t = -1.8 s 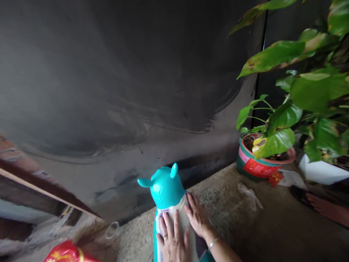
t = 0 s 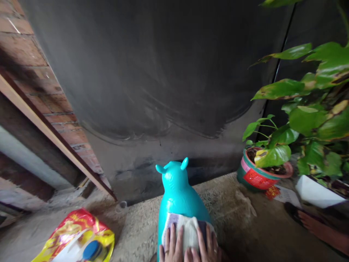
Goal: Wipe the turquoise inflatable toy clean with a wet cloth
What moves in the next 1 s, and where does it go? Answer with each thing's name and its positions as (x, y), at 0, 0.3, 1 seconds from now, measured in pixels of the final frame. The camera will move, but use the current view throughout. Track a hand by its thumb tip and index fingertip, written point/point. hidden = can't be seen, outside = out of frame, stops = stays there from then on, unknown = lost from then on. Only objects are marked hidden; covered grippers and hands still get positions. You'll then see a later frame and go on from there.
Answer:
white and purple striped cloth: hidden (181, 218) (182, 226)

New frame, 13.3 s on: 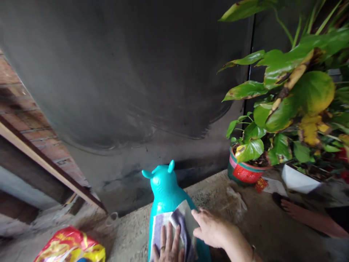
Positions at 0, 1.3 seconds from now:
white and purple striped cloth: (176, 233) (174, 225)
left hand: (174, 251)/(178, 228) (176, 223)/(179, 207)
right hand: (197, 230)/(192, 213) (194, 252)/(184, 224)

